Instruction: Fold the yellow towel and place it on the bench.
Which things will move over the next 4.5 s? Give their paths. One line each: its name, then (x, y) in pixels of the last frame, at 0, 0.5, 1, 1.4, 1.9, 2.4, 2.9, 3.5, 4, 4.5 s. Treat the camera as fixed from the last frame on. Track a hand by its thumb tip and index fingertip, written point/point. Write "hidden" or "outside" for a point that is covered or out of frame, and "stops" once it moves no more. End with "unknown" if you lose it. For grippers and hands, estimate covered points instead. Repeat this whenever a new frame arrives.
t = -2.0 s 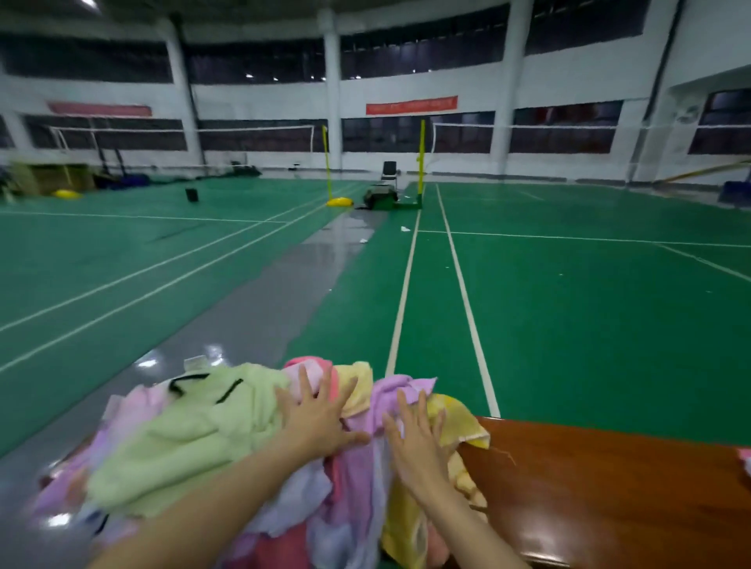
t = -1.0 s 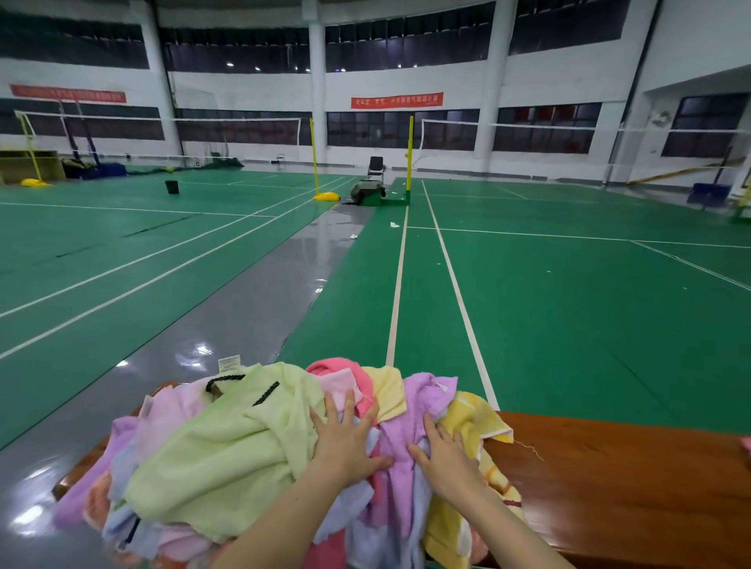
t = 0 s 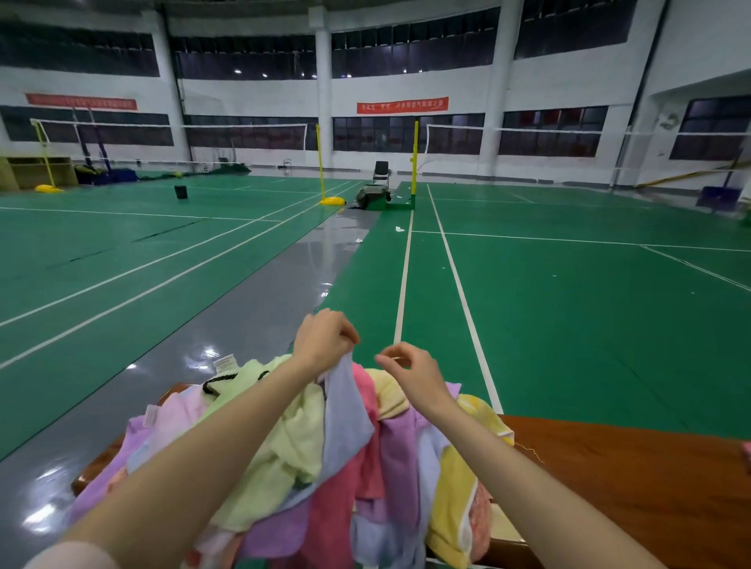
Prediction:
yellow-green striped towel: (272, 446) (276, 515) (281, 511) (301, 507) (351, 459) (378, 475) (436, 389) (468, 298) (448, 320) (496, 353)
pink striped towel: (178, 420) (270, 401) (257, 410) (262, 452) stops
bluish-white towel: (340, 422) (366, 430) (374, 479) stops
left hand: (346, 337)/(359, 336) (327, 464)/(332, 385) (315, 444)/(332, 395) (329, 434)/(338, 410) (346, 406)/(345, 364) (434, 218)/(437, 224) (474, 172)/(463, 176) (324, 143)/(313, 143) (343, 223)/(333, 238) (448, 239)/(447, 244)
right hand: (376, 358)/(379, 355) (409, 391)/(406, 400) (316, 472)/(331, 456) (342, 429)/(348, 437) (395, 250)/(388, 253) (468, 202)/(459, 218) (537, 246)/(535, 244) (586, 311)/(582, 314) (548, 312)/(566, 319) (481, 265)/(482, 261)

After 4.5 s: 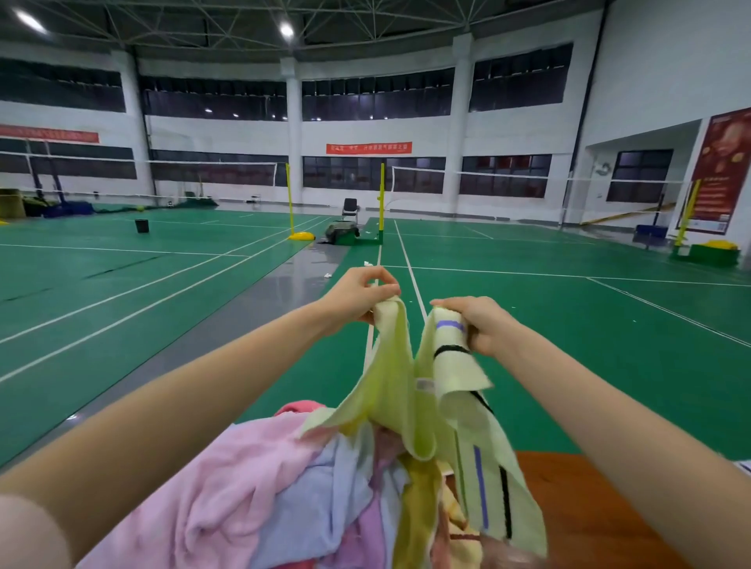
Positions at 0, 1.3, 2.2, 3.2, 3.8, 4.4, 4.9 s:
yellow-green striped towel: (428, 393) (426, 392) (408, 375) (439, 404) (438, 400) (447, 391) (458, 344)
left hand: (399, 286)/(398, 291) (416, 284)/(411, 297) (334, 271)/(341, 269) (344, 311)/(364, 322) (354, 294)/(357, 299) (341, 291)/(349, 292) (347, 227)/(366, 228)
right hand: (429, 308)/(430, 305) (442, 306)/(466, 327) (524, 330)/(521, 305) (539, 285)/(544, 274) (542, 283)/(554, 275) (547, 290)/(562, 275) (566, 258)/(579, 266)

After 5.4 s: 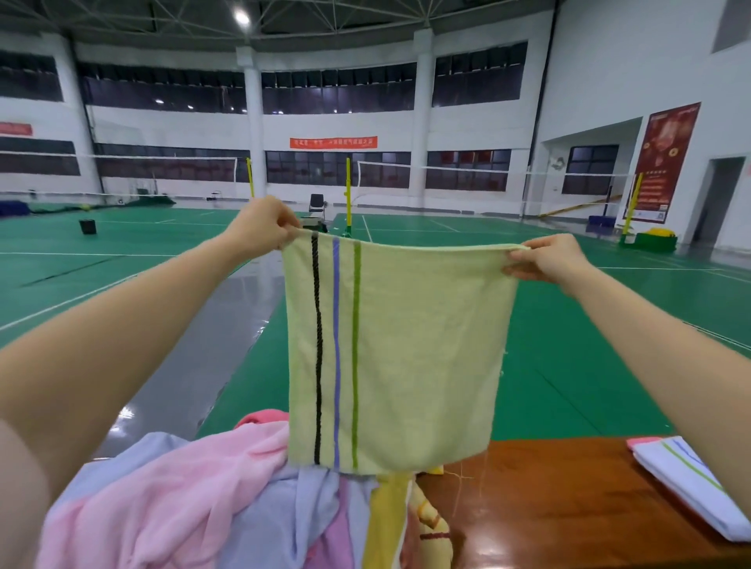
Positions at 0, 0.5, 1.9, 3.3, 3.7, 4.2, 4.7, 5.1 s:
yellow-green striped towel: (397, 350) (394, 396) (400, 488) (455, 367) (442, 350) (544, 413) outside (727, 477)
left hand: (287, 230)/(293, 233) (273, 328)/(291, 327) (336, 415)/(334, 416) (434, 290)/(429, 294) (412, 300)/(428, 257) (491, 392)/(494, 368) outside (660, 433)/(657, 409)
right hand: (510, 260)/(513, 254) (527, 346)/(525, 342) (466, 468)/(466, 469) (436, 269)/(438, 275) (453, 290)/(448, 274) (560, 329)/(552, 312) outside outside

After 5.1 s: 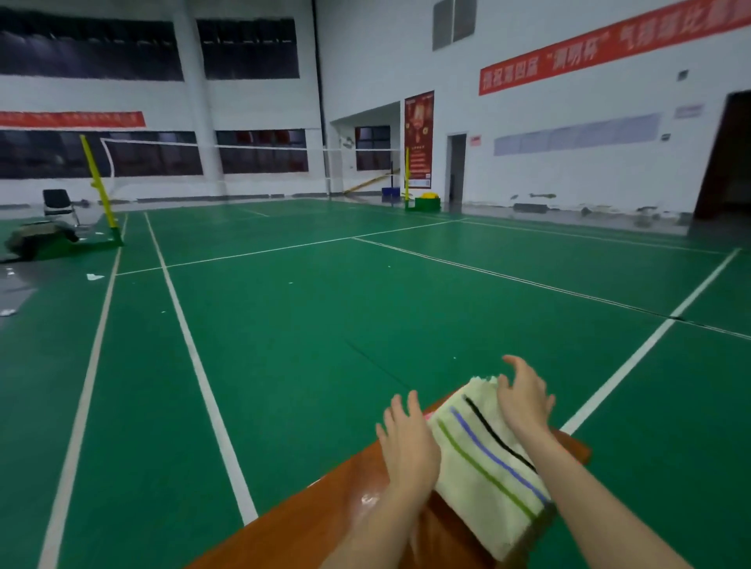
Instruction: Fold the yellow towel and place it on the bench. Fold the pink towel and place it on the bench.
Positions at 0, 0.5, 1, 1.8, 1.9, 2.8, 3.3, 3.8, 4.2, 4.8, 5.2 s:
yellow-green striped towel: (487, 467) (489, 485) hidden hidden hidden hidden hidden hidden hidden hidden hidden
left hand: (422, 425)/(417, 390) (439, 446)/(448, 414) outside unknown
right hand: (502, 376)/(503, 359) (457, 414)/(450, 414) (97, 469)/(129, 488) unknown

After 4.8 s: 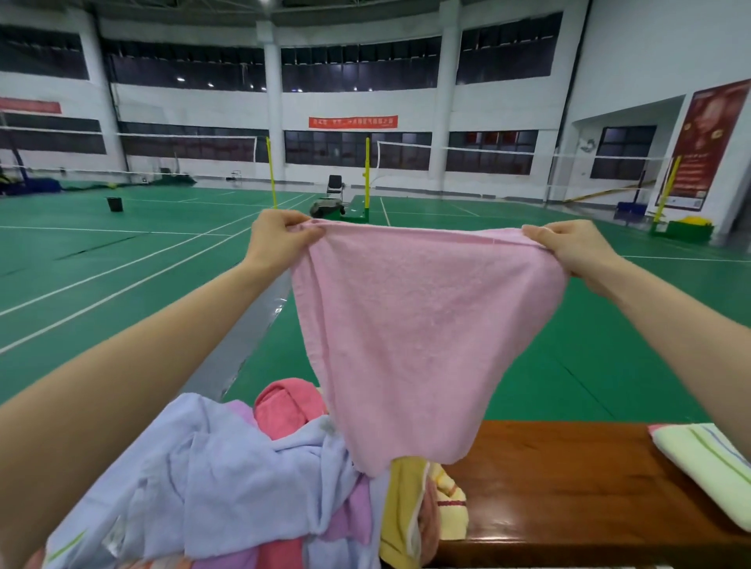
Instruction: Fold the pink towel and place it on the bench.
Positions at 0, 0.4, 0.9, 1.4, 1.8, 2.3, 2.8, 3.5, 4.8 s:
pink striped towel: (417, 334) (421, 349) (412, 356) (396, 324) (248, 297) (228, 364) (279, 332) (337, 322) (426, 298)
left hand: (320, 227)/(318, 224) (303, 245)/(301, 237) (274, 238)/(304, 239) (250, 210)/(265, 213) (74, 193)/(83, 191) (185, 261)/(193, 266) (257, 195)/(250, 197) (336, 229)/(335, 201) (386, 214)/(384, 212)
right hand: (521, 229)/(530, 257) (498, 251)/(486, 272) (508, 285)/(521, 285) (496, 241)/(523, 234) (347, 186)/(350, 193) (272, 236)/(279, 246) (318, 199)/(320, 213) (352, 186)/(344, 180) (476, 217)/(476, 214)

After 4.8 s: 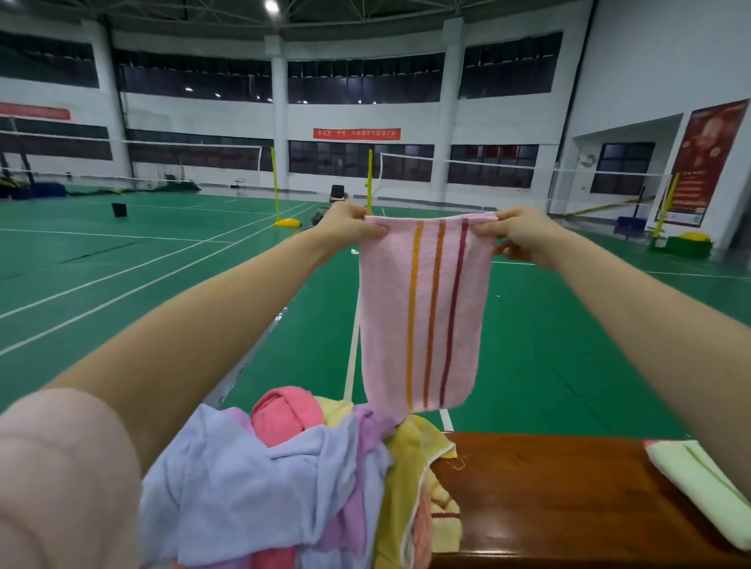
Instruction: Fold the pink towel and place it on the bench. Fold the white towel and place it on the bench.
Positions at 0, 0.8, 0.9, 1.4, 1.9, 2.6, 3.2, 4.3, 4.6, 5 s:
pink striped towel: (422, 311) (490, 342) (490, 419) (482, 536) (480, 512) (536, 484) outside (632, 468) stops
bluish-white towel: (246, 487) (246, 487) (246, 487) (246, 487) (246, 487) (246, 487) (246, 487) (246, 487) (246, 487) (218, 502)
left hand: (386, 228)/(383, 227) (445, 311)/(437, 304) (440, 384)/(432, 376) (444, 472)/(439, 472) (448, 442)/(441, 437) (512, 451)/(491, 427) outside/(746, 432) (484, 368)/(491, 369) (318, 406)/(319, 394) (298, 467)/(311, 421)
right hand: (472, 234)/(472, 230) (538, 311)/(533, 297) (542, 386)/(534, 377) (526, 497)/(523, 503) (513, 483)/(519, 487) (559, 455)/(570, 456) outside (507, 350)/(498, 364) (361, 402)/(364, 398) (336, 464)/(347, 450)

